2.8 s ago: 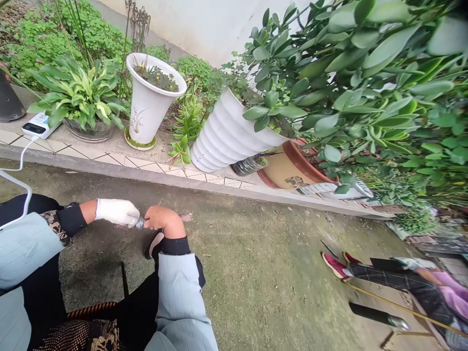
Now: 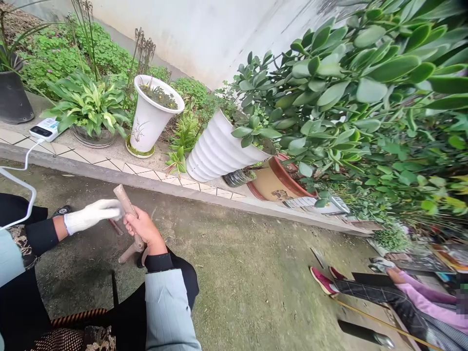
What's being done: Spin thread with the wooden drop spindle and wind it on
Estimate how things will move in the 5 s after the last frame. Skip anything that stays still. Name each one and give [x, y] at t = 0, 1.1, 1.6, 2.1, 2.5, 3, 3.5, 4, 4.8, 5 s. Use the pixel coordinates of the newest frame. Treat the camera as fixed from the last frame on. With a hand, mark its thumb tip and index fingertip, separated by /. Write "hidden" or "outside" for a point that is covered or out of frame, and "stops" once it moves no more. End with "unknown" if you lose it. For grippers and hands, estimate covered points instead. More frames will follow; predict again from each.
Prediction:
forked wooden winding stick: [132, 218] [134, 201] [128, 204] [129, 204] [140, 204] [151, 201] [133, 222] [154, 205] [117, 234] [134, 215]
left hand: [120, 214]/[121, 213] [121, 173]/[127, 172] [126, 185]/[130, 186] [129, 190]/[134, 191] [137, 206]/[135, 210] [135, 204]/[131, 208] [131, 200]/[131, 203] [129, 218]/[129, 221] [125, 211]/[120, 215] [129, 207]/[125, 210]
right hand: [125, 214]/[123, 214] [131, 205]/[127, 209] [125, 209]/[124, 213] [124, 209]/[125, 213] [139, 208]/[139, 213] [145, 199]/[144, 197] [128, 227]/[129, 227] [149, 205]/[152, 205] [117, 238]/[121, 232] [129, 218]/[133, 210]

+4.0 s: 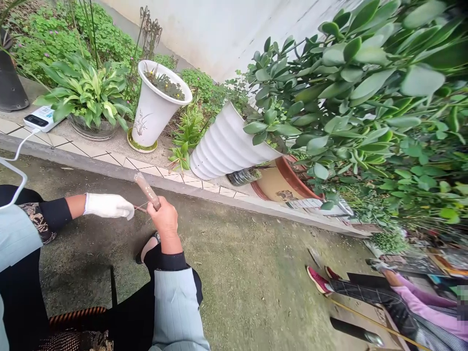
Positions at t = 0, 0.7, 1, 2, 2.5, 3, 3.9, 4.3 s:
forked wooden winding stick: [156, 203] [117, 232] [135, 213] [141, 216] [147, 215] [144, 220] [149, 218] [151, 213]
left hand: [129, 216]/[129, 219] [125, 209]/[120, 213] [130, 205]/[125, 208] unknown
right hand: [151, 203]/[154, 202] [116, 237]/[121, 231] [130, 216]/[134, 208] [134, 221]/[133, 213] [146, 221]/[150, 218] [134, 226]/[134, 216] [140, 224]/[138, 218] [145, 220]/[149, 218]

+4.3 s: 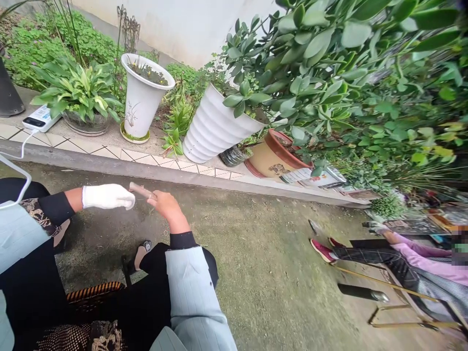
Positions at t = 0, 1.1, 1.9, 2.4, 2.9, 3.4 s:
forked wooden winding stick: [151, 196] [127, 217] [144, 205] [133, 225] [158, 189] [124, 223]
left hand: [132, 205]/[126, 211] [130, 187]/[124, 192] [127, 206]/[121, 211] [125, 211]/[118, 215] [124, 218]/[118, 223] [124, 193]/[118, 199]
right hand: [147, 202]/[150, 201] [129, 225]/[131, 222] [138, 212]/[135, 205] [135, 234]/[134, 229] [152, 191]/[153, 187] [128, 232]/[121, 223]

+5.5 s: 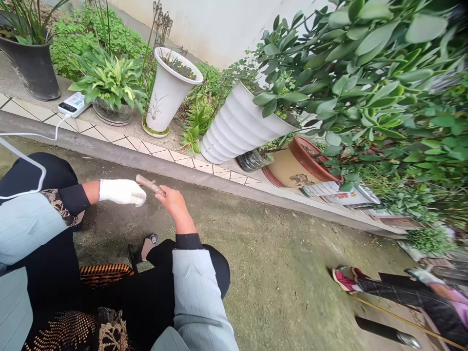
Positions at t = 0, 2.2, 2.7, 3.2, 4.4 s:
forked wooden winding stick: [158, 190] [144, 209] [154, 197] [168, 186] [179, 182]
right hand: [156, 196]/[157, 191] [144, 218]/[140, 212] [153, 202]/[154, 200] [163, 191]/[161, 188] [172, 188]/[169, 189]

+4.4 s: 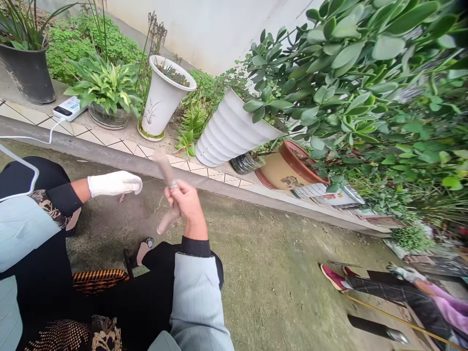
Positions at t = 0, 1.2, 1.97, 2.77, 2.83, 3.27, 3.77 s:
forked wooden winding stick: [173, 185] [172, 182] [159, 180] [147, 184] [164, 169] [162, 180] [177, 169]
left hand: [142, 190]/[135, 196] [147, 203]/[139, 210] [141, 194]/[136, 200] [140, 183]/[135, 186] [143, 185]/[137, 189] [140, 186]/[136, 187] [144, 188]/[138, 193]
right hand: [166, 191]/[164, 192] [169, 180]/[167, 184] [154, 185]/[150, 183] [150, 190]/[145, 187] [160, 176]/[155, 173] [159, 184]/[162, 186] [170, 171]/[166, 177]

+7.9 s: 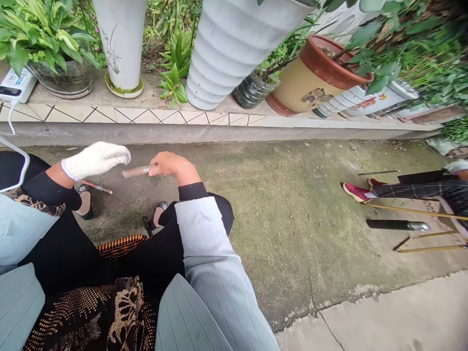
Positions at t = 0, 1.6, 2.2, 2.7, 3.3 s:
forked wooden winding stick: [146, 171] [147, 146] [157, 139] [155, 134] [159, 139]
right hand: [150, 173]/[152, 173] [145, 155]/[141, 152] [156, 145]/[160, 147] [152, 141]/[149, 144] [158, 145]/[162, 149]

